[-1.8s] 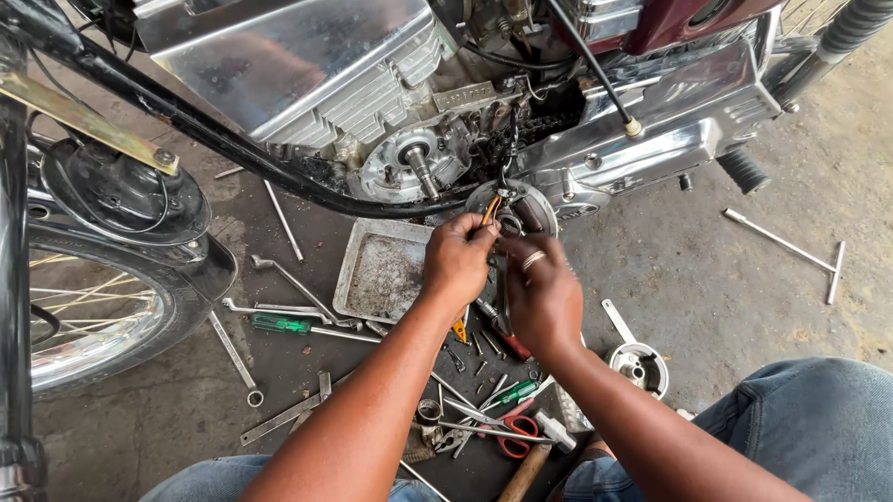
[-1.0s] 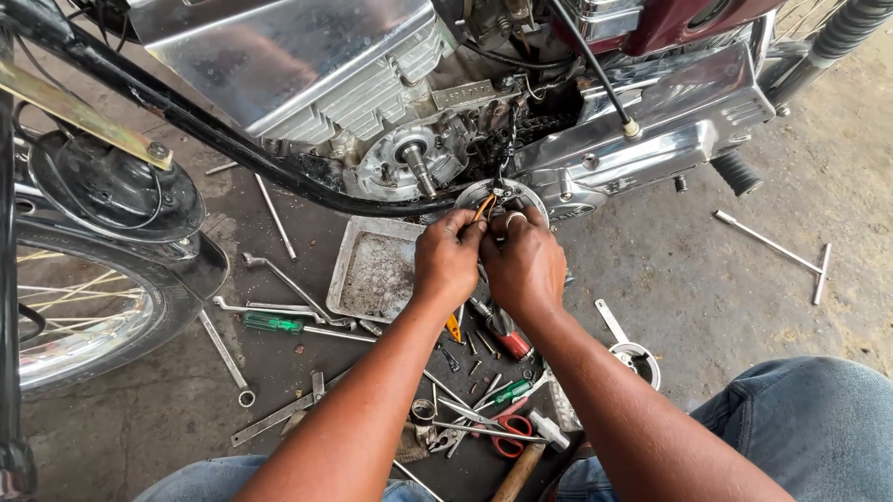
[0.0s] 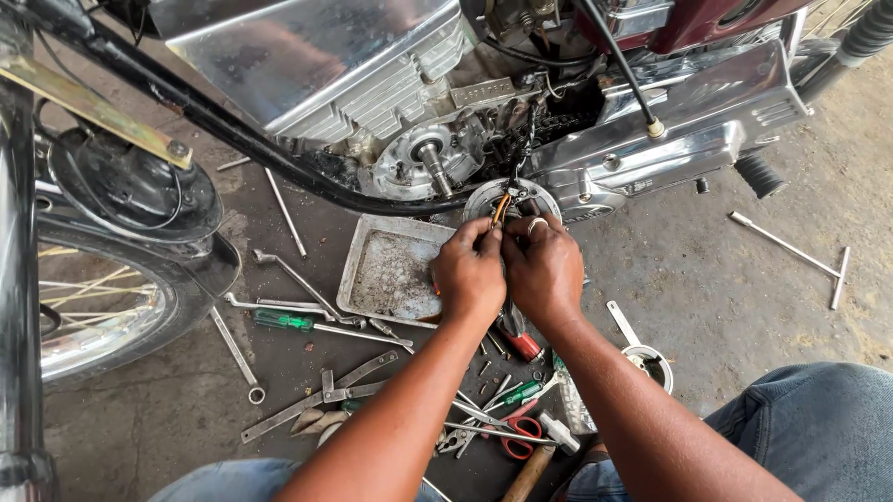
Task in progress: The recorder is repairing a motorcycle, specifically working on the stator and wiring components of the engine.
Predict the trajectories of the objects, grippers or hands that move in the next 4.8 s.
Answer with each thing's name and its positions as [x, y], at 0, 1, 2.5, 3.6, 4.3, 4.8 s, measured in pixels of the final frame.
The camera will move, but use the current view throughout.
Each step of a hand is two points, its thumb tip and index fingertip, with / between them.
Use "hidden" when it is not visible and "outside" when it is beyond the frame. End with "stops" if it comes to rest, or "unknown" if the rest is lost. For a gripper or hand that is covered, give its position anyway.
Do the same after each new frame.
round metal stator plate with wires: [512, 212] [517, 223] [521, 227] [531, 228] [530, 228] [520, 221]
left hand: [496, 231]/[492, 224] [525, 235]/[511, 239] [511, 229]/[521, 234] [526, 243]/[511, 244] [517, 235]/[495, 236] [511, 225]/[483, 230]
right hand: [503, 235]/[509, 232] [611, 266]/[605, 221] [550, 239]/[543, 226] [562, 238]/[552, 229] [556, 240]/[554, 225] [539, 252]/[552, 222]

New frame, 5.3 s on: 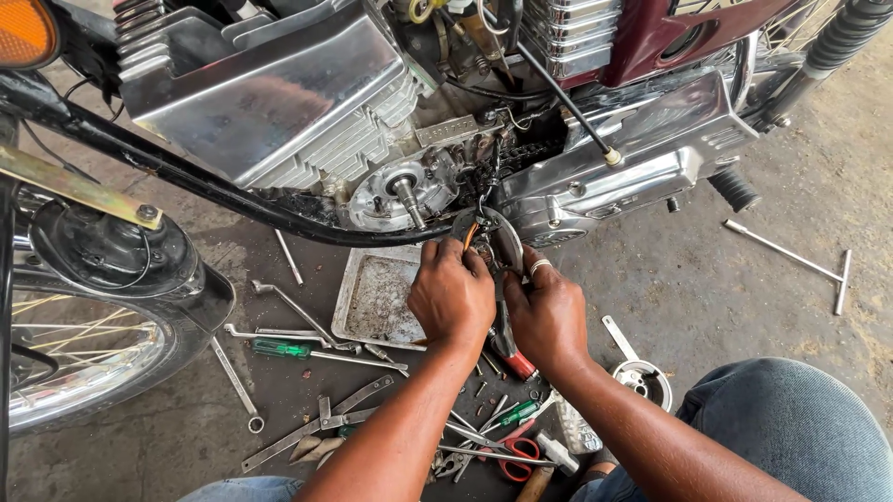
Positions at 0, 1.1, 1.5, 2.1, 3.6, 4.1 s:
left hand: [473, 252]/[462, 257] [470, 252]/[456, 251] [467, 249]/[435, 241] [461, 251]/[432, 235] [470, 266]/[452, 234] [476, 275]/[451, 231]
right hand: [509, 276]/[519, 244] [515, 271]/[512, 250] [516, 272]/[508, 257] [516, 267]/[508, 255] [530, 264]/[520, 257] [532, 263]/[521, 256]

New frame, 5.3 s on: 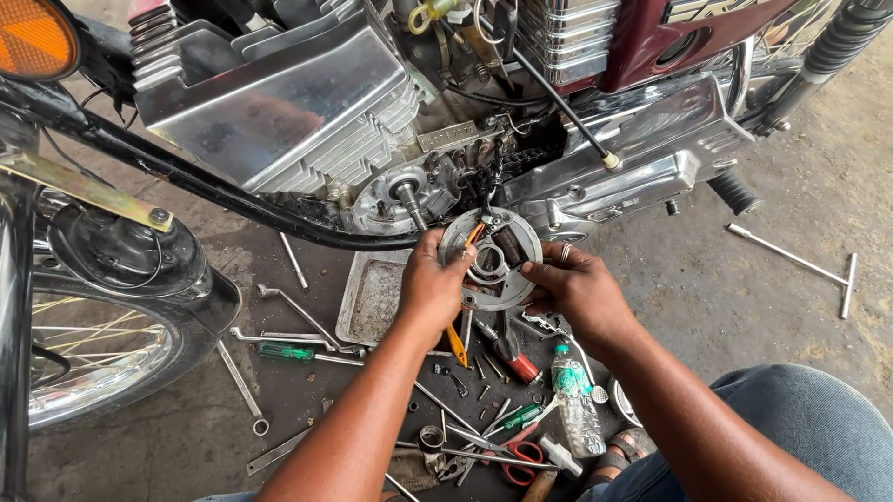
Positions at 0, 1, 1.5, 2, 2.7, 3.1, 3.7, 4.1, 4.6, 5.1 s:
round metal stator plate with wires: [491, 258] [489, 250] [471, 246] [480, 245] stops
left hand: [475, 251]/[451, 236] [457, 268]/[446, 222] [453, 276]/[435, 238] [445, 285]/[432, 255] [387, 361]/[376, 327] [393, 371]/[381, 336] [391, 349]/[378, 320] [388, 342]/[377, 316] [389, 343]/[379, 322] [456, 345]/[456, 344]
right hand: [529, 266]/[520, 257] [539, 286]/[536, 279] [530, 412]/[540, 420] [528, 399]/[526, 396] [450, 421]/[440, 416] [432, 426]/[430, 415] [444, 432]/[450, 424] [465, 416]/[464, 412] [450, 429]/[458, 429] [489, 343]/[489, 344]

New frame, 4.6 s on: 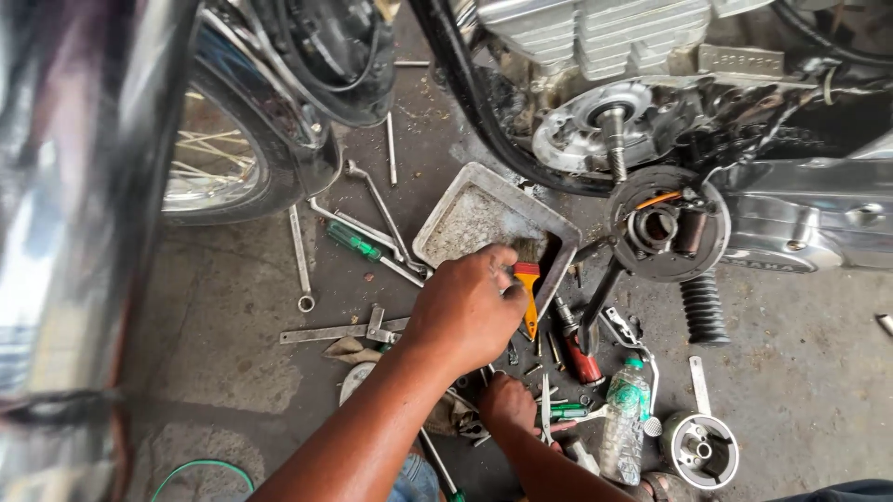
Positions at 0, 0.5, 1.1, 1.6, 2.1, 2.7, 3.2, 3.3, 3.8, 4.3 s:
round metal stator plate with wires: [668, 224] [668, 224] [668, 224] [666, 228] [699, 239] [711, 234] [716, 231] [716, 229] [712, 227] [708, 224]
short thin pale wire sleeve: hidden hidden [786, 284] [817, 261] [793, 240] [750, 229] [752, 224] [747, 220] [714, 233] [708, 231]
left hand: [519, 288]/[508, 257] [588, 324]/[581, 321] [750, 302]/[730, 293] [638, 261]/[617, 237] [657, 286]/[617, 261] [661, 274]/[625, 241] [658, 269]/[624, 236] [658, 269]/[624, 235] [659, 265]/[625, 231] [657, 261]/[621, 230]
right hand: [491, 388]/[497, 391] [614, 335]/[610, 335] [831, 283]/[816, 277] [867, 256]/[847, 247] [817, 242]/[807, 216] [776, 231]/[763, 212] [781, 220]/[770, 202] [775, 219]/[765, 201] [740, 234]/[728, 211] [721, 232]/[713, 219]

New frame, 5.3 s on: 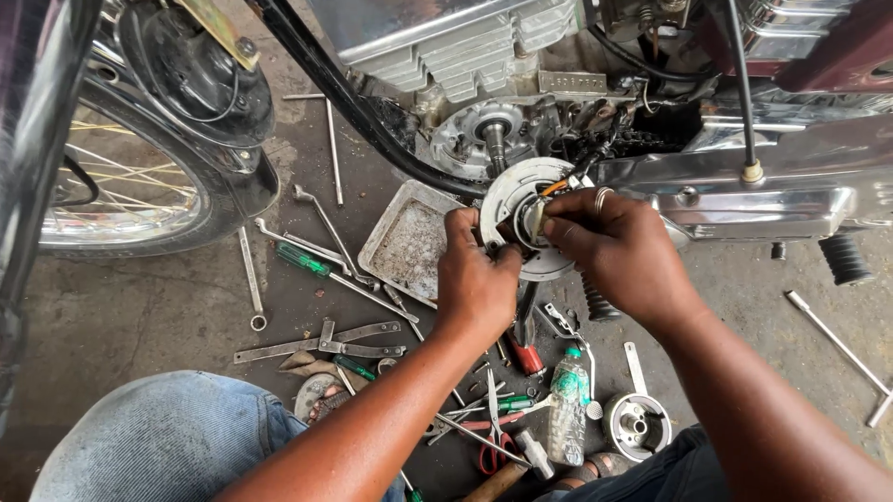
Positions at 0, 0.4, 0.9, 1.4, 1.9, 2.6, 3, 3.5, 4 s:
left hand: [514, 248]/[484, 220] [519, 252]/[491, 216] [524, 254]/[491, 212] [535, 243]/[493, 204] [532, 245]/[493, 201] [530, 241]/[493, 196] [527, 242]/[495, 200] [531, 241]/[498, 201] [526, 242]/[489, 199]

